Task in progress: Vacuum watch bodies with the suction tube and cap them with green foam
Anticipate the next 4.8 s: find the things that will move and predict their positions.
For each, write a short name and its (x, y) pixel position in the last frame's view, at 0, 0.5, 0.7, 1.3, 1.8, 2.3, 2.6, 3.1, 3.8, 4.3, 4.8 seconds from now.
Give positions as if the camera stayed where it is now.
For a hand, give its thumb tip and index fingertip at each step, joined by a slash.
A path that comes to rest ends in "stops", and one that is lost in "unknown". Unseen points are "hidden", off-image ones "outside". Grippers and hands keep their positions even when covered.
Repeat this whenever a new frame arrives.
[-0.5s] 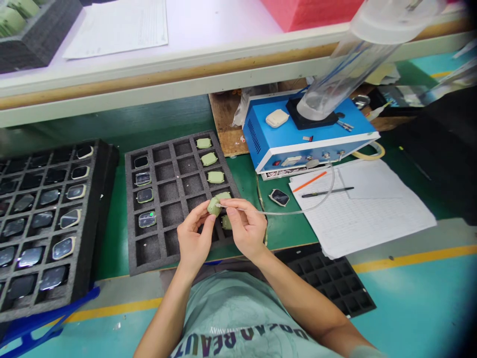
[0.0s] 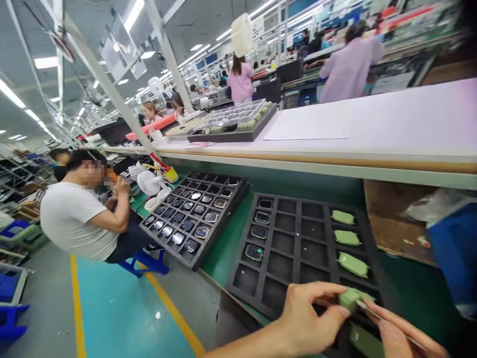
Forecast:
clear suction tube: outside (420, 347) outside outside outside outside outside outside outside outside outside
green watch body: (350, 299) (353, 300) (353, 287) (357, 282) (357, 287) (357, 284) (357, 283) (356, 283) (355, 285) (326, 309) (326, 325)
green watch body: (254, 253) (254, 253) (254, 253) (254, 253) (254, 253) (254, 253) (254, 253) (254, 253) (254, 253) (254, 253) (274, 252)
left hand: (365, 324)/(357, 291) (359, 323)/(367, 300) (354, 299)/(358, 284) (359, 294)/(350, 273) (359, 298)/(353, 277) (359, 296)/(352, 274) (360, 296)/(353, 274) (357, 295)/(349, 272) (347, 288)/(347, 271) (304, 289)/(319, 285) (273, 261)/(281, 260)

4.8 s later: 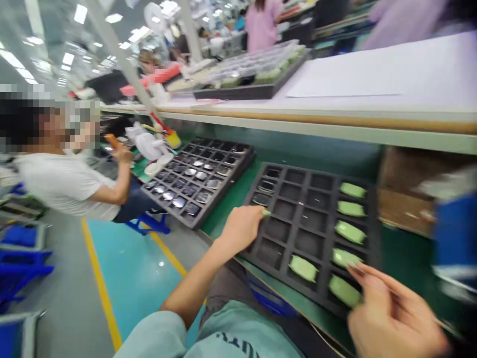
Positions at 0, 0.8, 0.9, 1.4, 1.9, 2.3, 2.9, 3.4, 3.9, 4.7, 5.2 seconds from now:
green watch body: (265, 213) (339, 239) (338, 240) (337, 239) (334, 240) (334, 240) stops
left hand: (263, 220)/(270, 220) (335, 246)/(331, 232) (334, 246)/(330, 232) (331, 245)/(330, 232) (330, 246)/(330, 233) (331, 246)/(331, 233) (337, 244)/(330, 228) (338, 244)/(328, 228) (339, 245)/(332, 228) stops

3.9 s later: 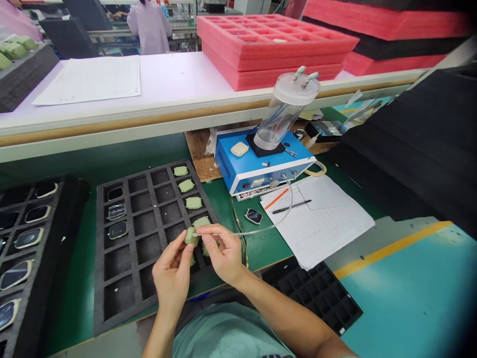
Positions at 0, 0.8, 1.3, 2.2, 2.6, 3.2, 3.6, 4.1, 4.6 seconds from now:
clear suction tube: (267, 229) (267, 231) (269, 230) (263, 239) (270, 238) (269, 234) (269, 234) (268, 233) (268, 229)
green watch body: (192, 237) (192, 238) (193, 236) (177, 236) stops
green watch body: (117, 230) (117, 230) (117, 230) (117, 238) (183, 240) (191, 237) (191, 237) (192, 235) (193, 233)
left hand: (193, 244)/(187, 231) (193, 246)/(187, 234) (193, 245)/(187, 233) (121, 243)/(128, 230) (187, 241)/(181, 231) (197, 242)/(193, 232) (197, 243)/(193, 233) (197, 243)/(193, 233) (197, 241)/(190, 229)

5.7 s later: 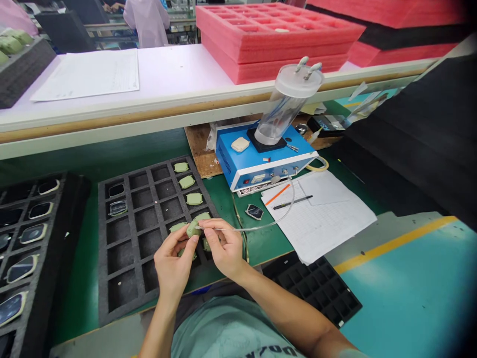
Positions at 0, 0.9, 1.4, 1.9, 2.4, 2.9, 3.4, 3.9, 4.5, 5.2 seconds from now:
clear suction tube: (270, 225) (271, 225) (271, 225) (274, 228) (263, 225) (278, 230) (276, 229) (275, 229) (274, 228) (269, 227)
green watch body: (194, 229) (194, 228) (194, 229) (177, 213) (173, 211) stops
green watch body: (117, 207) (117, 207) (117, 207) (117, 207) (120, 204) (194, 230) stops
left hand: (198, 237)/(191, 226) (198, 237)/(192, 227) (199, 238)/(194, 227) (167, 215)/(177, 208) (116, 213)/(122, 204) (194, 239)/(191, 228) stops

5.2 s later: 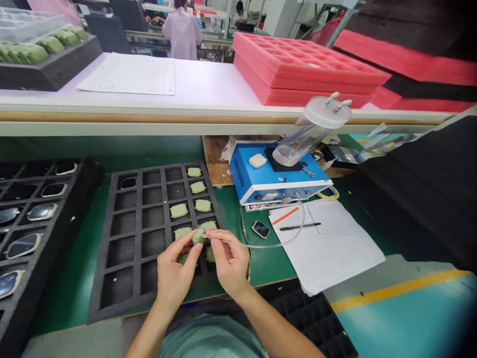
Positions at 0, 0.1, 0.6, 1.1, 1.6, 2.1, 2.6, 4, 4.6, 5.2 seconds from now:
green watch body: (199, 236) (199, 235) (199, 235) (193, 237) (183, 247) (123, 270) hidden (173, 272) (163, 269) (185, 267)
left hand: (200, 244)/(197, 230) (199, 244)/(197, 230) (200, 243)/(196, 230) (191, 240)/(190, 228) (179, 247)/(182, 232) (125, 271)/(126, 255) (191, 270)/(188, 260) (193, 266)/(189, 258) (179, 255)/(176, 253) (175, 261)/(182, 251)
right hand: (214, 240)/(207, 237) (214, 239)/(207, 237) (214, 239)/(207, 235) (215, 238)/(213, 224) (194, 247)/(188, 250) (176, 235)/(174, 242) (207, 249)/(207, 256) (204, 267)/(197, 271) (220, 264)/(216, 269) (199, 271)/(196, 278)

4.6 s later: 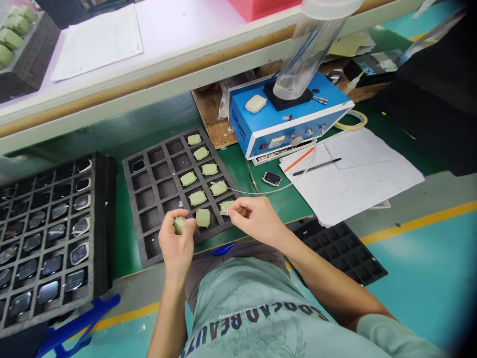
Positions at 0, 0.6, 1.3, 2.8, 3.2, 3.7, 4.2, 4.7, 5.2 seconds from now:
clear suction tube: (279, 190) (279, 190) (279, 190) (278, 184) stops
green watch body: (180, 225) (198, 220) (199, 220) (195, 200) (196, 197) (197, 197) (197, 198) (196, 195) (193, 196)
left hand: (192, 213)/(191, 213) (189, 218)/(195, 210) (194, 218)/(198, 211) (199, 207)/(189, 200) (202, 205)/(192, 199) (203, 204)/(193, 198) (204, 205)/(194, 199) (203, 202)/(192, 196) (196, 202)/(186, 196)
right hand: (230, 214)/(227, 219) (213, 222)/(211, 228) (207, 225)/(207, 230) (213, 193)/(210, 193) (216, 191)/(210, 192) (216, 191)/(209, 191) (216, 191)/(210, 192) (215, 187)/(208, 190) (217, 189)/(211, 186)

